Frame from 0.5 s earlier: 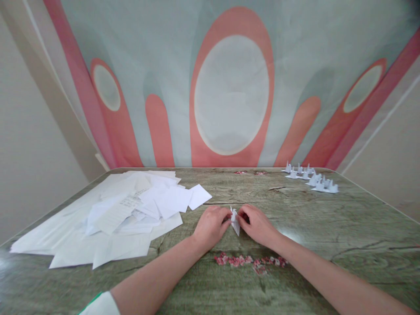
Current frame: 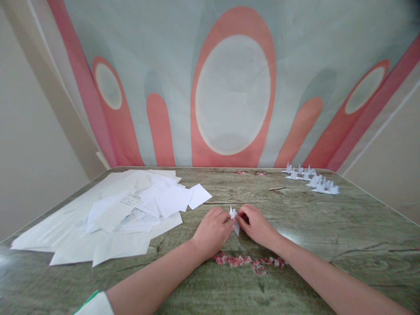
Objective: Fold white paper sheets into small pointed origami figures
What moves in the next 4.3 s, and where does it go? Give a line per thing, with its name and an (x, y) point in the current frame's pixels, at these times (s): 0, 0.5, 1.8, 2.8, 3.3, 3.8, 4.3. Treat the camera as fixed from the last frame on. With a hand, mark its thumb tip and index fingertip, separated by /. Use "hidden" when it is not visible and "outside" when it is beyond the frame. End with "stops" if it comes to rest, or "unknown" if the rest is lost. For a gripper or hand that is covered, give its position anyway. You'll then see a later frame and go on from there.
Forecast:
left hand: (234, 230)/(237, 223) (233, 229)/(237, 223) (235, 237)/(238, 223) (237, 241)/(234, 225) (236, 239)/(236, 223) (237, 240)/(237, 222) (238, 242)/(237, 225)
right hand: (238, 217)/(240, 220) (237, 217)/(240, 220) (242, 228)/(235, 227) (241, 229)/(238, 228) (246, 228)/(240, 226) (242, 222)/(234, 217) (238, 219)/(233, 216)

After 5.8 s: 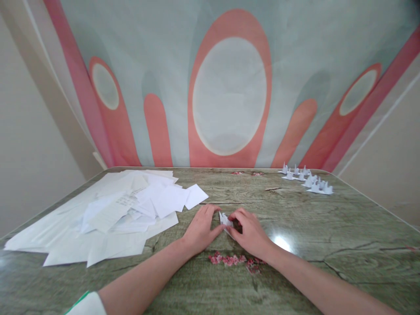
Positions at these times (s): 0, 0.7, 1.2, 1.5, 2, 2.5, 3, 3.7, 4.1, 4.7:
left hand: (222, 226)/(222, 212) (223, 227)/(221, 204) (224, 225)/(217, 198) (226, 225)/(217, 198) (226, 227)/(228, 219) (224, 227)/(228, 226) (226, 232)/(226, 233) (226, 226)/(225, 228) (225, 226)/(224, 228) (226, 225)/(223, 226)
right hand: (230, 227)/(231, 223) (231, 225)/(229, 227) (230, 223)/(231, 217) (229, 223)/(228, 227) (235, 224)/(231, 226) (233, 229)/(230, 232) (232, 231)/(231, 235) (232, 225)/(235, 233) (232, 225)/(235, 230) (231, 223)/(234, 227)

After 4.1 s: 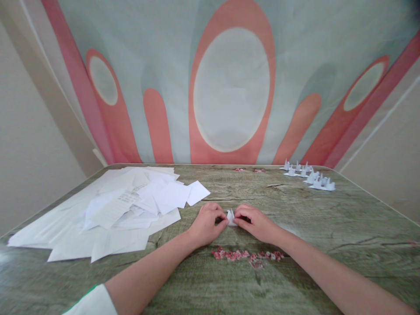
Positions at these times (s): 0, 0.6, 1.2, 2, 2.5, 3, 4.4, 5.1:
left hand: (227, 222)/(226, 224) (228, 221)/(225, 222) (228, 222)/(232, 219) (223, 231)/(232, 224) (226, 230)/(231, 222) (226, 230)/(231, 222) (224, 232)/(228, 226) (222, 228)/(228, 225)
right hand: (234, 221)/(237, 226) (234, 219)/(236, 223) (233, 219)/(235, 219) (240, 229)/(234, 226) (239, 230)/(235, 228) (244, 228)/(233, 227) (242, 232)/(232, 223) (240, 221)/(233, 217)

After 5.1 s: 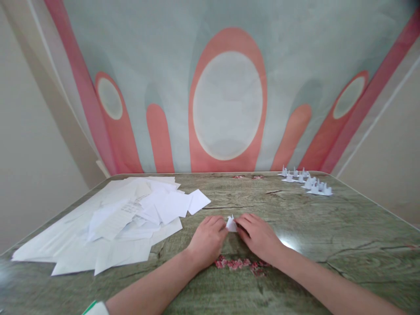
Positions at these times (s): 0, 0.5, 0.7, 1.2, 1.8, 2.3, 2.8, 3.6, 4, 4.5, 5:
small white origami figure: (231, 224) (231, 222) (232, 222) (231, 223) (230, 228) (230, 228) (230, 230) (229, 230) (228, 231) stops
left hand: (224, 236)/(230, 233) (224, 228)/(225, 224) (224, 227)/(227, 224) (226, 229)/(228, 222) (227, 230)/(230, 230) (226, 230)/(228, 227) (228, 231)/(228, 229) (229, 233)/(229, 231) (228, 231)/(229, 234) (231, 233)/(232, 233) (231, 232)/(233, 237)
right hand: (241, 228)/(234, 224) (238, 226)/(238, 220) (238, 228)/(236, 224) (239, 230)/(235, 231) (240, 229)/(236, 225) (232, 232)/(233, 231) (234, 230)/(235, 234) stops

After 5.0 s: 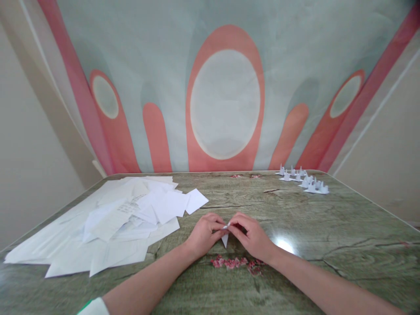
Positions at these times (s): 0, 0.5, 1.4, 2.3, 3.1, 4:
small white origami figure: (224, 234) (225, 232) (225, 230) (225, 230) (227, 225) (230, 225)
left hand: (228, 231)/(230, 236) (230, 230)/(231, 236) (229, 225)/(227, 237) (230, 224)/(225, 237) (227, 223)/(227, 227) (226, 223)/(224, 226)

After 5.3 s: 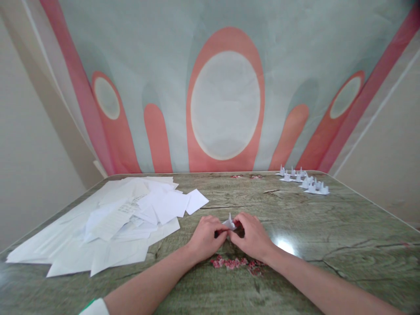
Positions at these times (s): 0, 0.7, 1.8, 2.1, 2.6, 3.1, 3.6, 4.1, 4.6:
small white origami figure: (229, 225) (232, 222) (233, 220) (233, 223) (239, 221) (231, 224) (230, 224) (229, 225) (232, 220)
left hand: (227, 233)/(231, 236) (227, 225)/(230, 219) (229, 226)/(228, 225) (228, 228)/(227, 232) (231, 231)/(230, 219) (227, 234)/(225, 210) (227, 233)/(225, 210) (225, 231)/(224, 210) (214, 229)/(220, 208)
right hand: (232, 232)/(235, 228) (233, 225)/(234, 231) (231, 225)/(228, 224) (231, 228)/(229, 229) (244, 225)/(241, 224) (239, 227)/(241, 231) (236, 229)/(238, 229) (237, 227)/(238, 230) (240, 221)/(241, 225)

